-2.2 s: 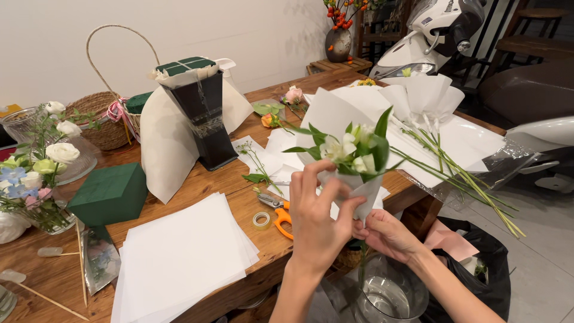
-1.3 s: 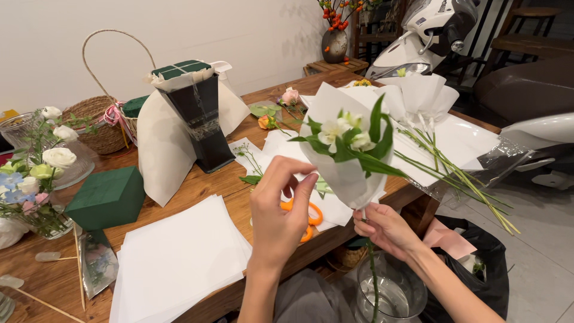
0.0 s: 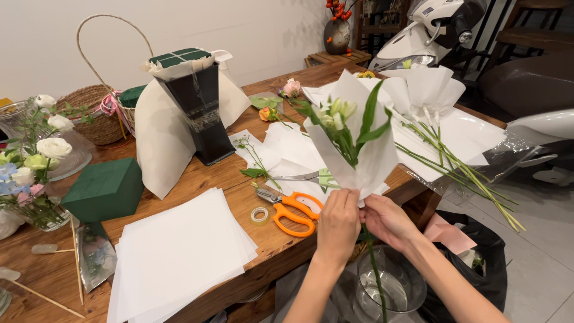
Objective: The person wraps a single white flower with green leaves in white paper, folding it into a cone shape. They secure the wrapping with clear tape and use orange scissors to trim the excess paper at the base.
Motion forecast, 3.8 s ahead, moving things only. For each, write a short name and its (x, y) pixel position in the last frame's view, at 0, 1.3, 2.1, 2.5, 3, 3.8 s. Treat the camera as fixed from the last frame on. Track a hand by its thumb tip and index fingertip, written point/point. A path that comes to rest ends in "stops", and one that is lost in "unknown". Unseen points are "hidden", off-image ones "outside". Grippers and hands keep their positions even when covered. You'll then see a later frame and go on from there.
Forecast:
left hand: (351, 205)/(357, 194) (358, 184)/(353, 191) (362, 148)/(356, 150) (344, 127)/(350, 119) (339, 153)/(344, 151) (362, 150)/(360, 150)
right hand: (362, 195)/(355, 201) (360, 190)/(352, 197) (356, 205)/(351, 213) (359, 204)/(356, 210) (350, 208)/(344, 209) (353, 204)/(350, 216)

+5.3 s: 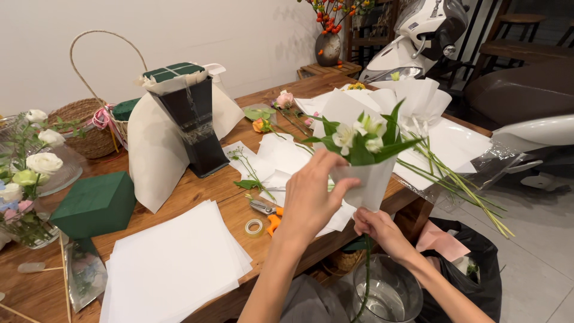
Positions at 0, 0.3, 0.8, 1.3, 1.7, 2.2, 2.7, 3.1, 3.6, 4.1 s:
white flower wrapped in a white paper cone: (361, 160) (348, 173) (333, 186) (334, 183) (349, 170) (354, 169) (355, 172) (353, 164) (367, 189) (382, 173)
left hand: (359, 184)/(345, 169) (337, 207)/(336, 203) (345, 221)/(343, 219) (352, 212)/(358, 210) (336, 187)/(339, 176) (354, 186)/(349, 184) (344, 185)/(346, 187) (358, 230)/(339, 210) (351, 225)/(355, 237) (363, 225)/(369, 210)
right hand: (360, 207)/(367, 226) (363, 213)/(366, 231) (358, 227)/(370, 243) (360, 225)/(372, 241) (363, 219)/(375, 237) (364, 219)/(372, 238) (374, 224)/(373, 241) (361, 220)/(364, 237) (355, 237)/(347, 235) (368, 231)/(364, 209)

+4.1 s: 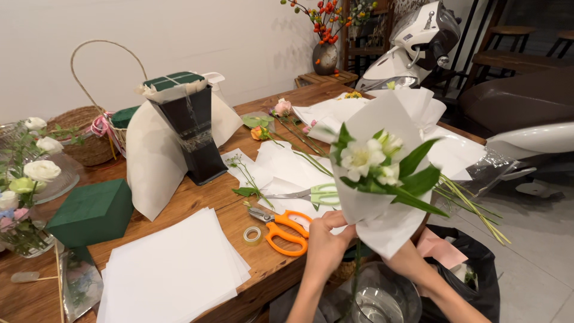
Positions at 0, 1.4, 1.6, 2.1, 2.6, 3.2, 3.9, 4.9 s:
white flower wrapped in a white paper cone: (378, 178) (375, 176) (381, 178) (371, 171) (399, 175) (405, 170) (388, 176) (359, 194)
left hand: (360, 228)/(366, 213) (374, 213)/(377, 224) (379, 219)/(378, 220) (362, 224)/(360, 228) (370, 233)/(370, 231) (369, 231)/(371, 234) (366, 234)/(357, 241) (352, 227)/(352, 209)
right hand: (366, 235)/(362, 213) (374, 239)/(382, 256) (375, 238)/(389, 256) (371, 233)/(370, 246) (375, 229)/(390, 240) (377, 231)/(381, 233) (374, 242)/(365, 229) (382, 244)/(375, 251)

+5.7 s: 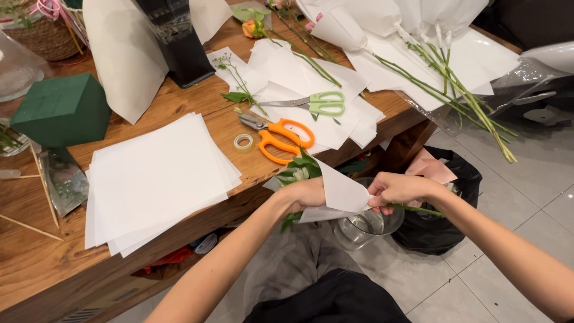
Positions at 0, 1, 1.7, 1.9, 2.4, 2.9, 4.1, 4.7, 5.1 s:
white flower wrapped in a white paper cone: (323, 190) (359, 104) (377, 72) (392, 65) (408, 95) (403, 102) (385, 93) (386, 98) (378, 103)
left hand: (352, 203)/(354, 192) (355, 132)/(363, 132) (374, 110)/(376, 96) (342, 136)/(334, 121) (376, 160)/(386, 153) (367, 162)/(384, 165) (403, 121)/(385, 100) (406, 131)/(400, 131) (354, 18)/(342, 17)
right hand: (368, 206)/(377, 213) (378, 165)/(377, 178) (373, 151)/(369, 167) (379, 138)/(374, 156) (376, 167)/(364, 161) (371, 166)/(368, 183) (373, 157)/(382, 172) (375, 160)/(378, 177) (373, 155)/(378, 175)

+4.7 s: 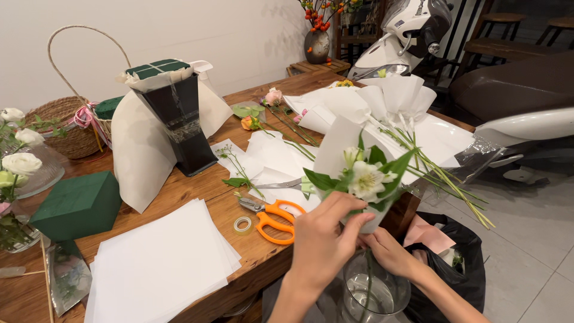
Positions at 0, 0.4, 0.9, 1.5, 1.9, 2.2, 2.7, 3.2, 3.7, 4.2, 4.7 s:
white flower wrapped in a white paper cone: (357, 179) (354, 181) (364, 153) (361, 155) (360, 181) (365, 180) (366, 156) (375, 153) (363, 160) (362, 155) (354, 161)
left hand: (369, 211)/(364, 210) (316, 133)/(310, 129) (354, 184)/(354, 183) (356, 194)/(355, 200) (339, 133)/(327, 120) (353, 124)/(325, 142) (369, 237)/(370, 240) (366, 239)/(374, 245) (360, 244)/(367, 253) (367, 239)/(370, 251) (364, 249)/(373, 257)
right hand: (361, 231)/(366, 248) (358, 227)/(365, 246) (360, 208)/(367, 229) (356, 212)/(365, 231) (361, 225)/(359, 242) (358, 224)/(359, 243) (354, 208)/(361, 230) (358, 210)/(365, 233) (354, 217)/(361, 237) stops

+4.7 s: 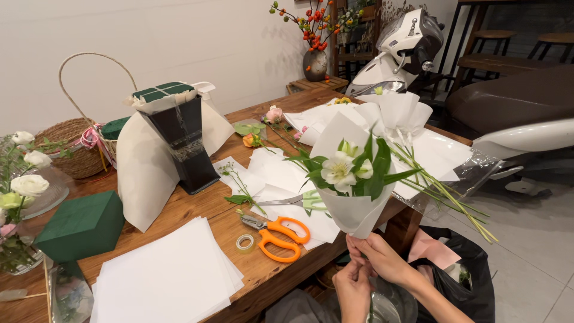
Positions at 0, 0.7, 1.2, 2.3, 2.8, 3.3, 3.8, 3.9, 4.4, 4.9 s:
left hand: (365, 267)/(374, 274) (358, 227)/(359, 233) (362, 237)/(363, 238) (358, 230)/(360, 239) (364, 221)/(343, 209) (356, 212)/(352, 221) (330, 218)/(326, 202) (341, 217)/(343, 215) (359, 212)/(338, 196) (369, 220)/(362, 229)
right hand: (349, 235)/(361, 255) (352, 238)/(369, 253) (357, 241)/(362, 255) (364, 240)/(376, 252) (365, 248)/(378, 255) (363, 243)/(377, 253) (364, 237)/(377, 252) (362, 239)/(376, 251) (365, 241)/(377, 256) (369, 245)/(378, 255)

